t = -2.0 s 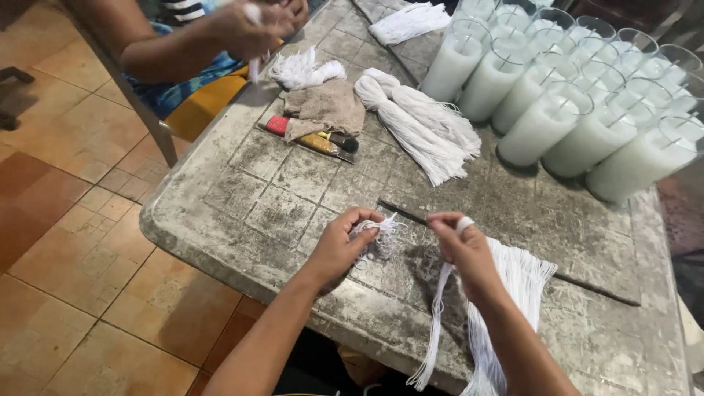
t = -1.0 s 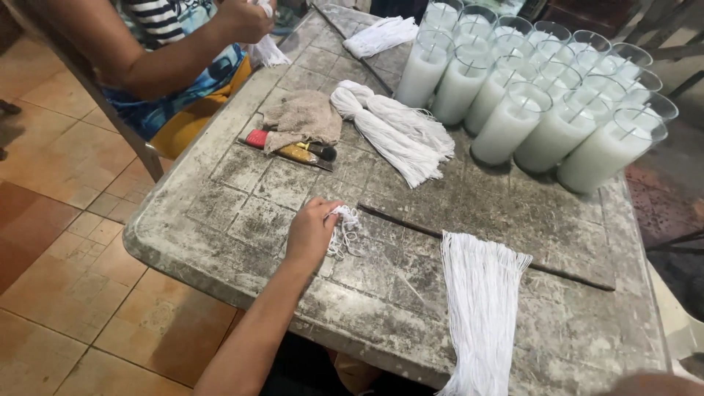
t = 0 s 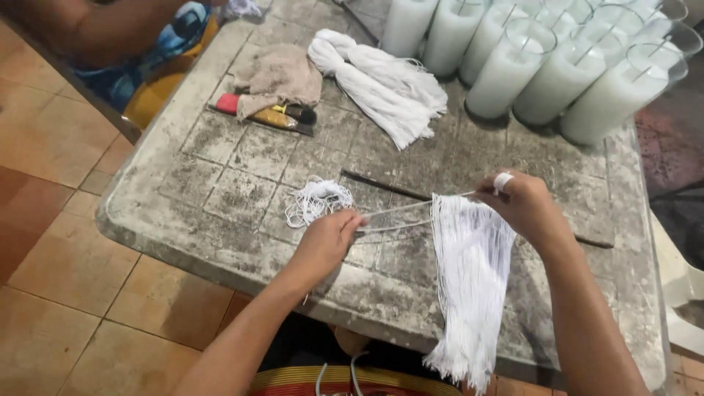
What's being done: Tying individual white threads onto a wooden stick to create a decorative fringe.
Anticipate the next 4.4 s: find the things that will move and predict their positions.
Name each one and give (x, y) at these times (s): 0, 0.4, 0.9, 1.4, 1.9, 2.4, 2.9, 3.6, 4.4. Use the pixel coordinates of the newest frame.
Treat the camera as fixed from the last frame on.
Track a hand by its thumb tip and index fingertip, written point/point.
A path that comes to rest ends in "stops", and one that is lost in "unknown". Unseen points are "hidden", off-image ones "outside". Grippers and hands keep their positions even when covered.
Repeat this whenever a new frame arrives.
slim looped bunch of white threads: (502, 189) (520, 195) (481, 190) (506, 180) (441, 193) (516, 191) (439, 231) stops
single white thread: (412, 209) (422, 275) (408, 249) (424, 209) (400, 282) (414, 227) (361, 251) (366, 249) (362, 262)
left hand: (359, 224)/(364, 233) (349, 231)/(352, 223) (407, 214)/(418, 233) (363, 242)/(353, 263) (432, 250)/(425, 213) (347, 256)/(340, 264) (353, 255)/(350, 255) (361, 258)/(355, 257) (357, 266)/(349, 264)
right hand: (475, 202)/(476, 192) (497, 206)/(499, 200) (446, 201)/(443, 194) (478, 172)/(479, 172) (406, 208)/(409, 199) (489, 193)/(494, 190) (366, 257)/(369, 243) (370, 252)/(373, 244) (362, 275)/(365, 258)

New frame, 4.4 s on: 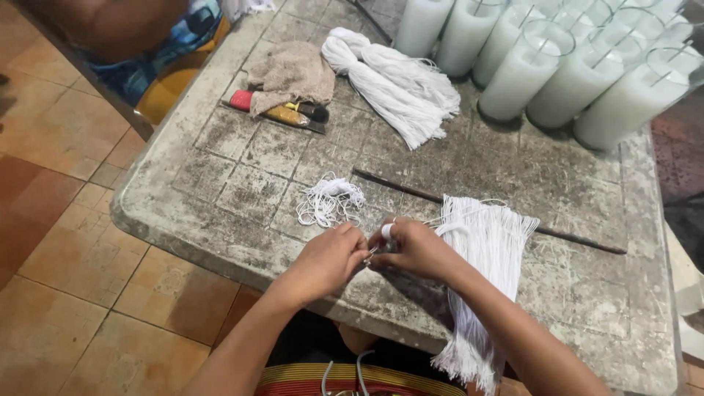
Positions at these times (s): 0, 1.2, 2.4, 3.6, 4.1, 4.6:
slim looped bunch of white threads: (451, 229) (431, 198) (447, 264) (428, 277) (424, 279) (428, 268)
single white thread: (371, 255) (389, 213) (423, 239) (417, 242) (406, 238) (405, 226)
left hand: (365, 259)/(358, 256) (374, 225)/(385, 223) (440, 288)/(425, 290) (422, 228)/(420, 219) (400, 222)/(397, 219) (385, 221)/(386, 215)
right hand: (370, 268)/(374, 251) (395, 215)/(394, 210) (439, 218)/(438, 219) (435, 217)/(429, 231) (424, 221)/(431, 245) (423, 227)/(418, 232)

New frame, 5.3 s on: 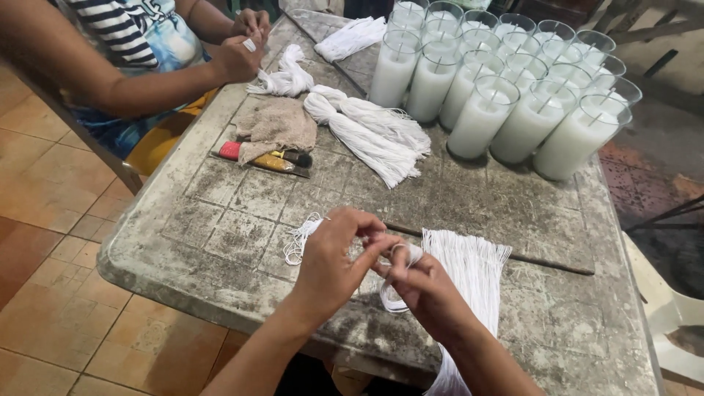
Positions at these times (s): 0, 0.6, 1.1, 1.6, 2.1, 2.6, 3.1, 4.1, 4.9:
tangled clump of white threads: (303, 236) (303, 236) (323, 237) (312, 244) (297, 236) stops
slim looped bunch of white threads: (394, 288) (405, 261) (414, 309) (369, 272) (406, 275) (504, 277) (450, 261) (464, 284) (462, 282)
single white thread: hidden hidden hidden (345, 242) (335, 306) (441, 234) (431, 231) (415, 256) (403, 261)
left hand: (390, 241)/(381, 233) (344, 261)/(350, 283) (328, 233)/(324, 224) (319, 235)/(324, 232) (339, 240)/(356, 214) (336, 250)/(351, 241) (387, 258)/(406, 244) (347, 282)/(338, 283) (377, 290)/(368, 289)
right hand: (388, 274)/(393, 275) (500, 219)/(494, 231) (350, 274)/(351, 259) (375, 249)/(377, 264) (374, 292)/(382, 300) (519, 210)/(529, 219) (469, 219)/(453, 232) (503, 221)/(492, 212) (487, 226)/(474, 221)

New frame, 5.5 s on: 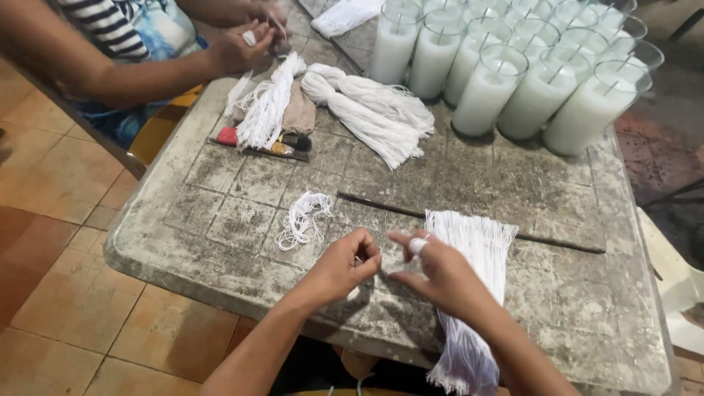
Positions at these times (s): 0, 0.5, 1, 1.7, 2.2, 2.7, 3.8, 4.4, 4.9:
slim looped bunch of white threads: (419, 249) (411, 237) (435, 226) (485, 220) (486, 259) (487, 258) (500, 212) (464, 231) (412, 195)
single white thread: (381, 264) (372, 241) (399, 266) (365, 200) (352, 214) (360, 205) (382, 183) (354, 203) (355, 239)
left hand: (382, 262)/(373, 260) (348, 220)/(356, 211) (374, 237)/(395, 253) (275, 192)/(280, 189) (283, 178)/(281, 170) (308, 164)/(308, 155) (289, 165)/(286, 162) (276, 167)/(276, 166) (352, 192)/(351, 194)
right hand: (389, 283)/(400, 265) (382, 255)/(384, 253) (403, 216)/(410, 211) (464, 214)/(471, 214) (412, 254)/(423, 262) (409, 257)/(420, 260) (480, 200)/(483, 205) (431, 240)/(437, 242) (375, 230)/(368, 197)

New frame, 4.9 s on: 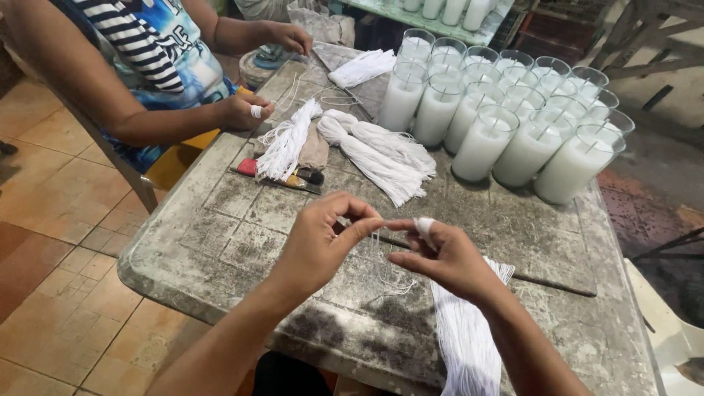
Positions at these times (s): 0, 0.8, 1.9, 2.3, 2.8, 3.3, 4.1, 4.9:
slim looped bunch of white threads: (425, 230) (405, 294) (417, 301) (416, 303) (410, 307) (412, 308) (409, 307) (420, 302)
single white thread: (380, 264) (357, 258) (422, 250) (420, 250) (408, 260) (403, 254) (394, 250) (414, 252)
left hand: (379, 223)/(377, 224) (384, 244)/(388, 239) (418, 246)/(413, 253) (419, 256)/(420, 251) (399, 250)/(401, 258) (398, 252)/(397, 257) (388, 234)/(387, 238) (402, 268)/(404, 274)
right hand: (391, 260)/(384, 230) (402, 258)/(404, 259) (421, 255)/(414, 247) (423, 253)/(413, 254) (420, 264)/(419, 269) (418, 278)/(413, 251) (398, 270)/(397, 272) (429, 258)/(432, 262)

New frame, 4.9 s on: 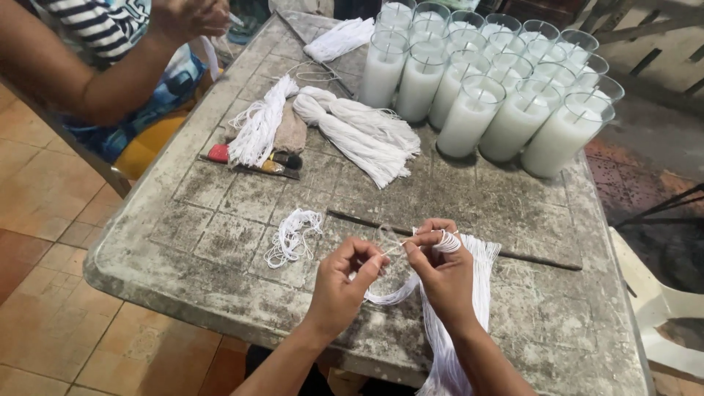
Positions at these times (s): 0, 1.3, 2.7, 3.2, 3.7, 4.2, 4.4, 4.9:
tangled clump of white threads: (294, 236) (294, 236) (294, 236) (294, 236) (294, 236) (311, 240) (309, 241) (307, 235)
slim looped bunch of white threads: (400, 293) (390, 281) (392, 274) (400, 264) (420, 250) (399, 292) (357, 234) (418, 255)
single white thread: (392, 241) (379, 265) (396, 248) hidden hidden hidden hidden hidden
single white thread: hidden hidden hidden hidden hidden hidden (321, 228) (363, 215)
left hand: (379, 260)/(381, 265) (369, 247)/(390, 257) (377, 263)/(384, 277) (373, 272)/(372, 294) (353, 249)/(361, 274) (306, 223)/(313, 228) stops
right hand: (408, 245)/(412, 250) (370, 274)/(375, 262) (417, 224)/(416, 249) (439, 217)/(415, 219) (532, 198)/(506, 204) (338, 243)/(340, 229) (324, 234)/(326, 236) (399, 213)/(402, 214)

